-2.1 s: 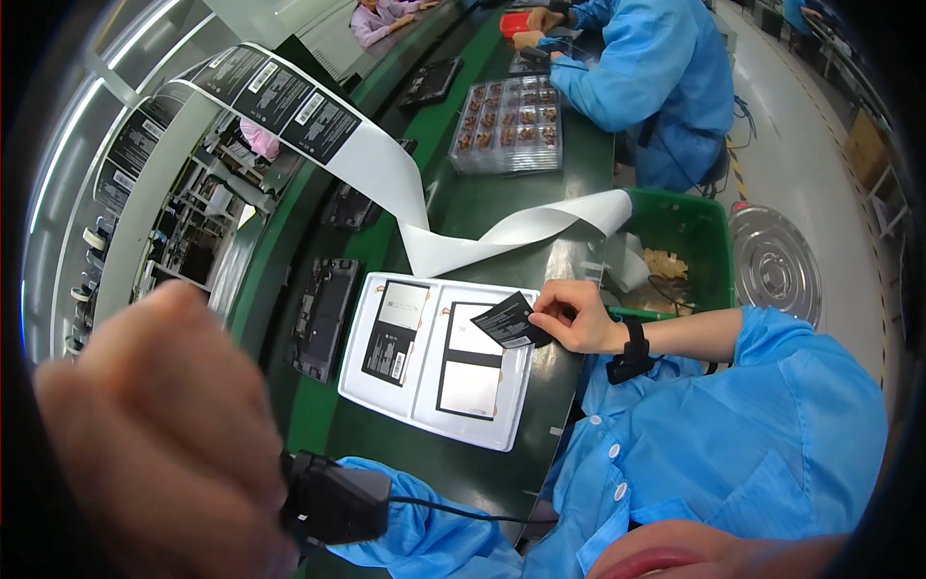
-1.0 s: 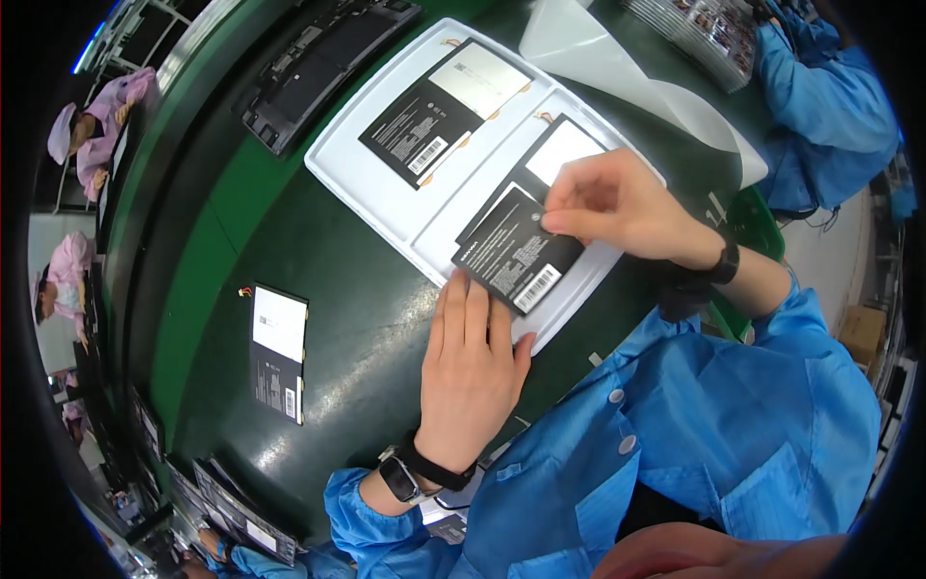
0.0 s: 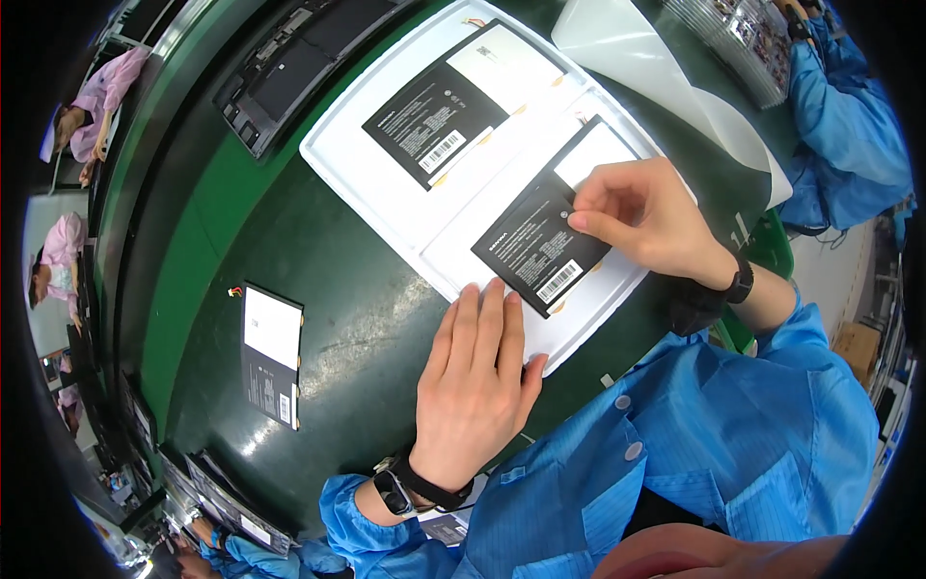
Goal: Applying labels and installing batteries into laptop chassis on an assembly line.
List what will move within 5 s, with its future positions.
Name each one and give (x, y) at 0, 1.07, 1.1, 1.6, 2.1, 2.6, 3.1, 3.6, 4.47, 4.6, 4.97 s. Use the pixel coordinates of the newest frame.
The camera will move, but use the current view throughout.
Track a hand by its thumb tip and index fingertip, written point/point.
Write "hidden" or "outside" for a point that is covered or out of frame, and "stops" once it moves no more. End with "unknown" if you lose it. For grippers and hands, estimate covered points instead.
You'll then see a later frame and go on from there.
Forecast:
black barcode label: (541, 243) (539, 243) (538, 242) (539, 239) (537, 234) (539, 248) (535, 248) (532, 240) (534, 255) (531, 257) (528, 266)
left hand: (533, 357)/(516, 300) (523, 358)/(510, 281) (521, 358)/(510, 280) (523, 363)/(548, 300) (529, 359)/(546, 295) (530, 321)/(494, 232) (527, 315)/(486, 228) (528, 312)/(482, 228) (493, 242)/(470, 233) (487, 245)/(472, 242) (477, 252)/(473, 242)
right hand: (576, 223)/(587, 223) (578, 223)/(588, 224) (578, 223)/(587, 224) (574, 209)/(590, 218) (573, 300)/(562, 243) (573, 230)/(561, 202) (560, 229)/(551, 196) (546, 204)/(542, 177) (573, 236)/(563, 208) (570, 239)/(561, 207) (561, 242)/(551, 187)

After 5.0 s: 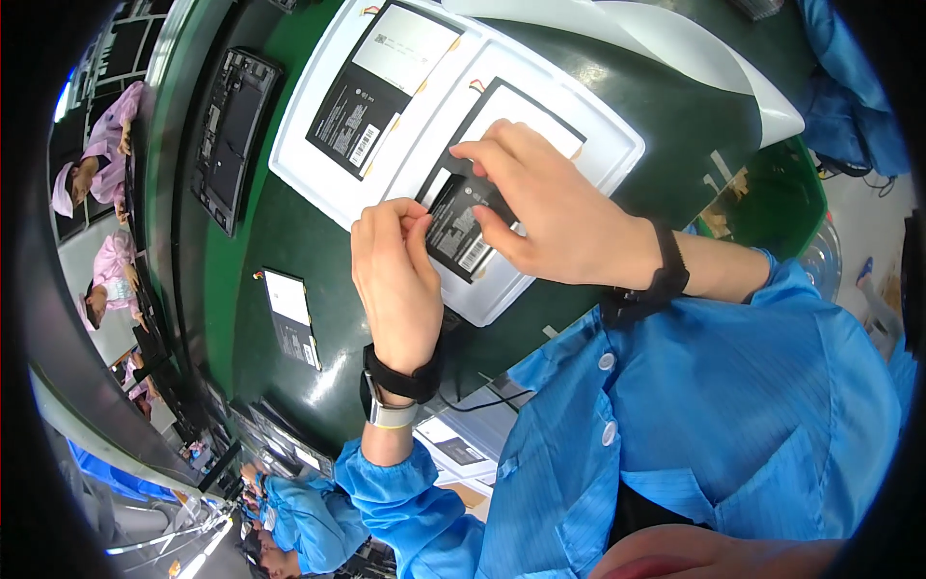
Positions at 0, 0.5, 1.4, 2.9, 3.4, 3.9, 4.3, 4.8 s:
black barcode label: (469, 227) (462, 249) (490, 190) (477, 209) (474, 204) (485, 221) stops
left hand: (419, 221)/(413, 213) (413, 258)/(408, 250) (483, 296)/(443, 248) (473, 295)/(450, 246) (490, 301)/(487, 262) (492, 305)/(494, 265) (501, 312)/(491, 263) (501, 285)/(492, 239)
right hand: (490, 205)/(465, 156) (504, 230)/(507, 204) (538, 166)/(553, 162) (521, 184)/(533, 183) (515, 184)/(530, 181) (508, 140)/(550, 131) (532, 285)/(476, 172) (572, 256)/(527, 165)

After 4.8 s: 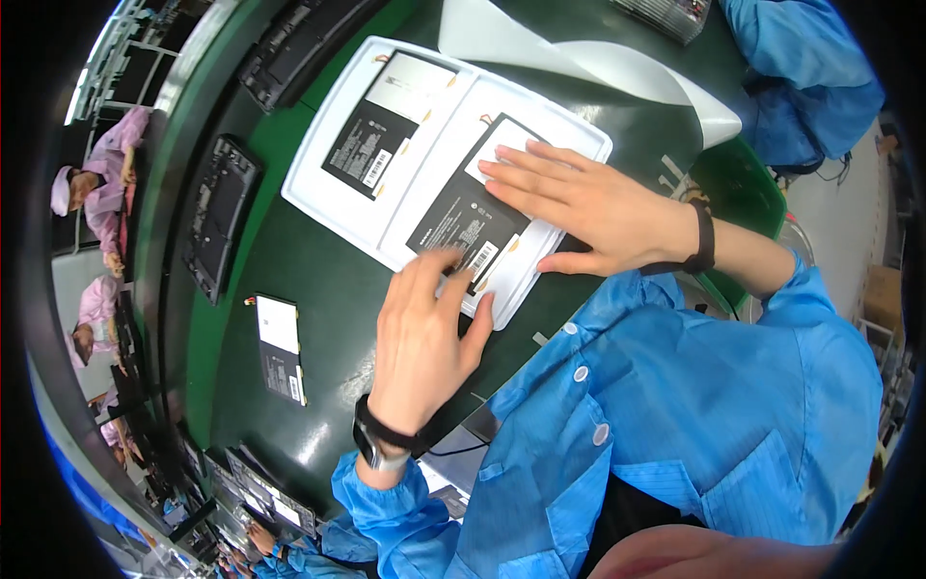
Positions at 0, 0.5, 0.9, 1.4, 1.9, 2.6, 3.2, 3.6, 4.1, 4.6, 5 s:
flat black and silver battery: (388, 123) (376, 109) (354, 131) (320, 172) (328, 156) (316, 176) (258, 162) (656, 92) (666, 110) (621, 143) (424, 303)
tan adhesive backing strips: hidden hidden hidden (327, 87) hidden hidden (327, 140) (729, 145) (723, 170) (720, 183) hidden
left hand: (480, 302)/(469, 258) (405, 135)/(337, 113) (347, 136)/(302, 130) (279, 180)/(296, 151) (296, 178)/(274, 154) (298, 171)/(274, 133) (191, 208)/(233, 106) (696, 48)/(678, 9) (700, 72)/(692, 59) (610, 99)/(647, 57) (478, 390)/(334, 245)
right hand: (542, 266)/(496, 187) (425, 146)/(402, 112) (414, 43)/(406, 41) (347, 83)/(344, 92) (312, 159)/(318, 154) (313, 160)/(320, 163) (368, 236)/(358, 205) (754, 172)/(753, 164) (724, 216)/(730, 207) (747, 189)/(745, 186) (755, 155)/(755, 154)

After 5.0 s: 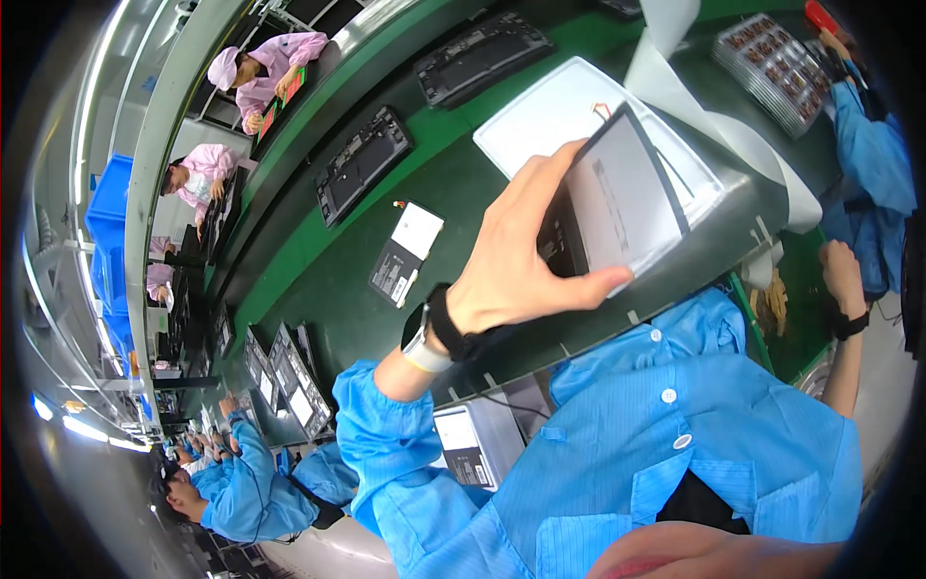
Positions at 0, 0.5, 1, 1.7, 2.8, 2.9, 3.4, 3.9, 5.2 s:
flat black and silver battery: (600, 210) (496, 162) (451, 85) (469, 99) (482, 267) (485, 291) (486, 310) stops
dark open laptop chassis: (362, 165) (362, 165) (362, 165) (386, 198) (472, 298) stops
left hand: (613, 277)/(580, 142) (519, 203)/(484, 96) (361, 140)/(332, 127) (342, 243)/(357, 244) (507, 337)/(498, 335) (508, 346)/(483, 337) (493, 393)/(428, 330) (500, 393)/(427, 332) (479, 372)/(423, 353)
right hand: (828, 258)/(829, 258) (543, 109)/(526, 98) (471, 52)/(474, 39) (502, 27)/(507, 28) (493, 190)/(496, 192) (486, 219)/(489, 219) (499, 254)/(495, 237) (564, 289)/(485, 239) (556, 313)/(499, 262)

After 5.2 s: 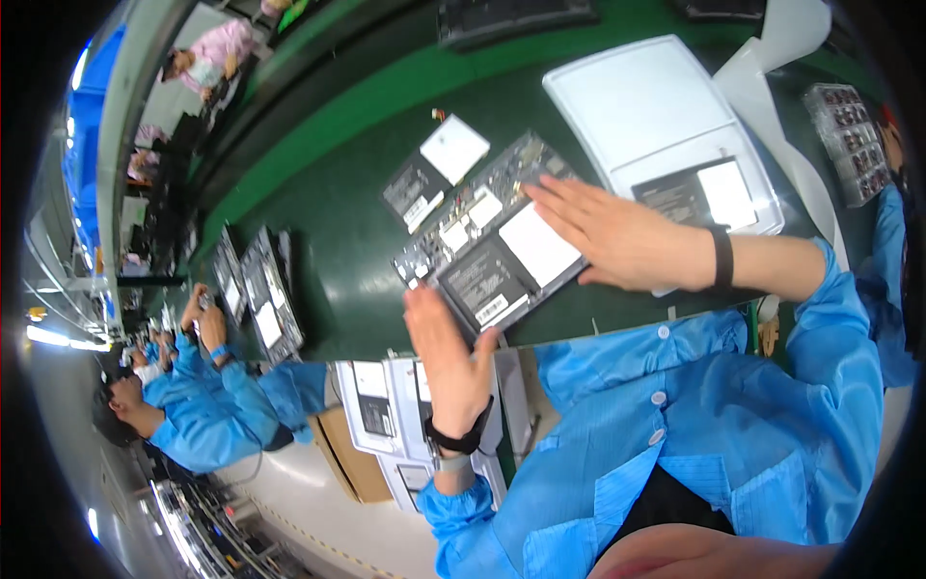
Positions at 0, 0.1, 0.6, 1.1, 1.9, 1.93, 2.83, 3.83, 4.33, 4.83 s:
black barcode label: (671, 200) (671, 200) (671, 200) (671, 200) (681, 214) (684, 221) (668, 239) hidden hidden hidden
flat black and silver battery: (511, 263) (511, 263) (460, 244) (298, 136) (311, 104) stops
flat black and silver battery: (696, 198) (696, 198) (696, 198) (696, 198) (703, 197) (707, 199) (684, 186) (670, 183) (723, 204) (608, 181)
dark open laptop chassis: (495, 239) (492, 245) (452, 218) (299, 127) (309, 101) stops
tan adhesive backing strips: hidden hidden hidden hidden hidden hidden (750, 202) (711, 199) (694, 224) (670, 230)
left hand: (482, 326)/(423, 292) (451, 324)/(409, 304) (349, 288)/(355, 269) (255, 149)/(254, 148) (686, 217)/(674, 173) (688, 203)/(672, 172) (653, 183)/(651, 173) (645, 156)/(656, 136) (723, 240)/(674, 124) (532, 166)/(586, 101)
right hand: (586, 284)/(543, 211) (602, 290)/(566, 209) (741, 252)/(736, 219) (741, 264)/(740, 232) (766, 224)/(774, 205) (770, 221)/(778, 203) (738, 232)/(741, 210) (736, 213)/(733, 199) (698, 226)/(694, 217) (680, 286)/(688, 270)

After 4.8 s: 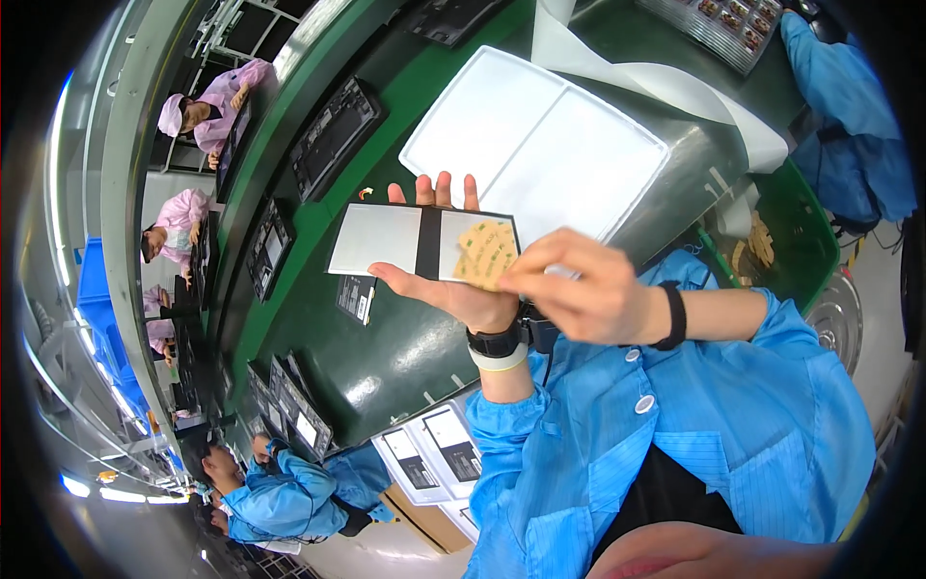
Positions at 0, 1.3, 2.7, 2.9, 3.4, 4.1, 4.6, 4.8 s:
black barcode label: hidden hidden (302, 107) (318, 150) (306, 165) stops
flat black and silver battery: (425, 243) (374, 213) (331, 87) (339, 131) (327, 145) (324, 152) stops
left hand: (364, 267)/(398, 184) (428, 239)/(376, 151) (340, 144)/(337, 147) (326, 164)/(315, 151) (327, 205)/(299, 160) (325, 213)/(302, 170) (324, 216)/(307, 178) (328, 208)/(308, 181)
right hand: (532, 289)/(514, 279) (399, 151)/(399, 131) (345, 33)/(344, 32) (348, 81)/(349, 77) (346, 100)/(350, 95) (378, 144)/(340, 105) (377, 150)/(343, 113) (372, 152)/(344, 118)

